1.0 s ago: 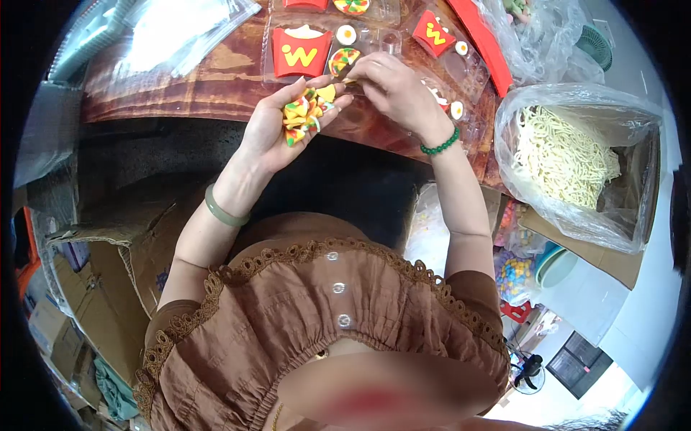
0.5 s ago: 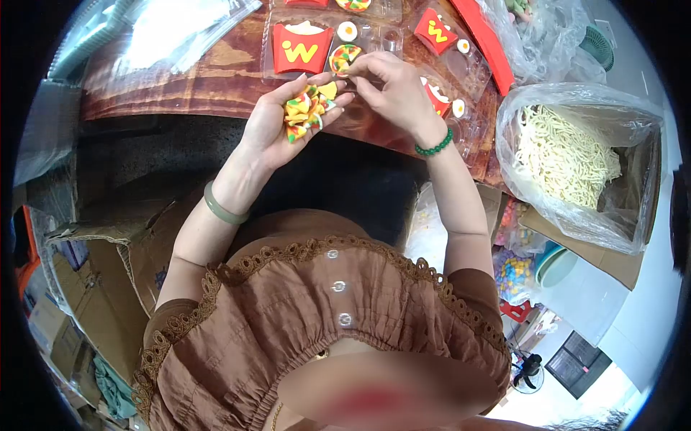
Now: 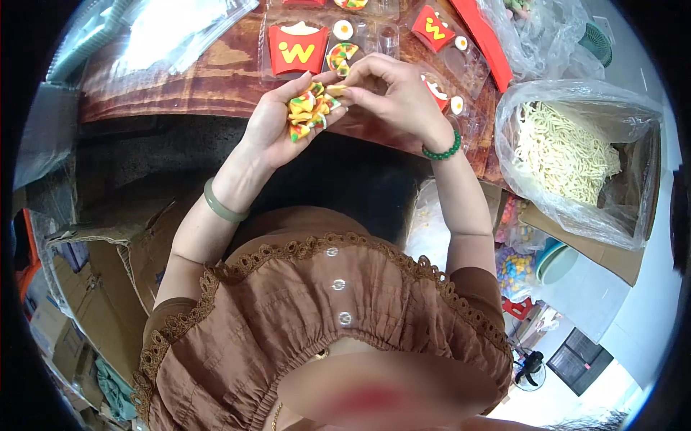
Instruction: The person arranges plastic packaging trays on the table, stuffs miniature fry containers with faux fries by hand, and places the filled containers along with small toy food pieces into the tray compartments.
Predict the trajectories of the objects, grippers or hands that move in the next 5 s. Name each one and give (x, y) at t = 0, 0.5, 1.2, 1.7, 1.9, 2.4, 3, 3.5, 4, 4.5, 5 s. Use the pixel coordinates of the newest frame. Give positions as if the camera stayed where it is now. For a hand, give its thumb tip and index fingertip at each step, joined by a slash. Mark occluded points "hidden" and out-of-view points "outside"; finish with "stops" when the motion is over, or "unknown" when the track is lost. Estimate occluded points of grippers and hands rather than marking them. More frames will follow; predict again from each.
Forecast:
bunch of toy pizza slices: (310, 111) (308, 110) (323, 113) (325, 113) (323, 112) (318, 108) (319, 107) (319, 105) (318, 105) (295, 107) (304, 101)
toy pizza slice: (336, 91) (344, 67) (348, 67) stops
toy pizza slice: hidden hidden (330, 83) (366, 70) (375, 56) (353, 54) (360, 58) stops
left hand: (304, 73)/(337, 75) (310, 72)/(336, 73) (317, 66)/(354, 78) (329, 71)/(359, 81) (326, 72)/(354, 80) (319, 72)/(347, 75) (317, 72)/(348, 72) (318, 71)/(349, 72) (317, 72)/(348, 73) (289, 70)/(320, 64) (299, 65)/(334, 62)
right hand: (353, 92)/(351, 83) (366, 70)/(363, 60) (345, 88)/(338, 76) (385, 75)/(377, 66) (384, 56)/(382, 50) (362, 57)/(358, 49) (372, 69)/(380, 64) (374, 64)/(380, 63) (453, 215)/(459, 219) (337, 63)/(336, 52) (352, 68)/(353, 57)

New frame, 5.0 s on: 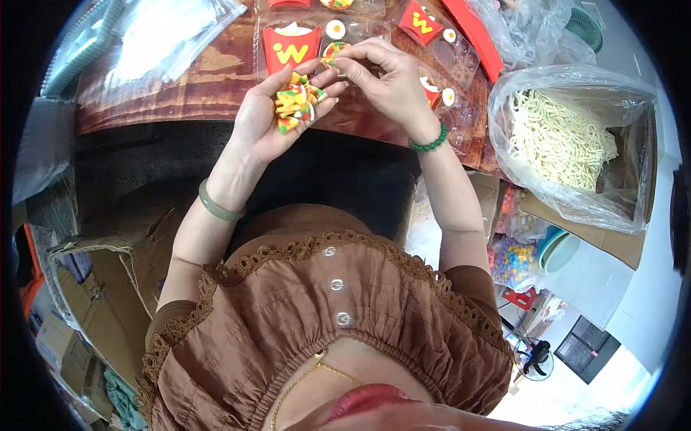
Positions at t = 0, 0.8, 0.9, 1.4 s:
bunch of toy pizza slices: (296, 101) (400, 59) (413, 62) (426, 89)
toy pizza slice: (328, 62) (458, 50) (452, 52) (450, 75)
left hand: (289, 66)/(323, 62) (410, 34)/(428, 41) (422, 35)/(436, 47) (440, 62)/(457, 81)
right hand: (341, 66)/(341, 55) (465, 48)/(462, 44) (460, 50)/(456, 46) (485, 193)/(482, 197)

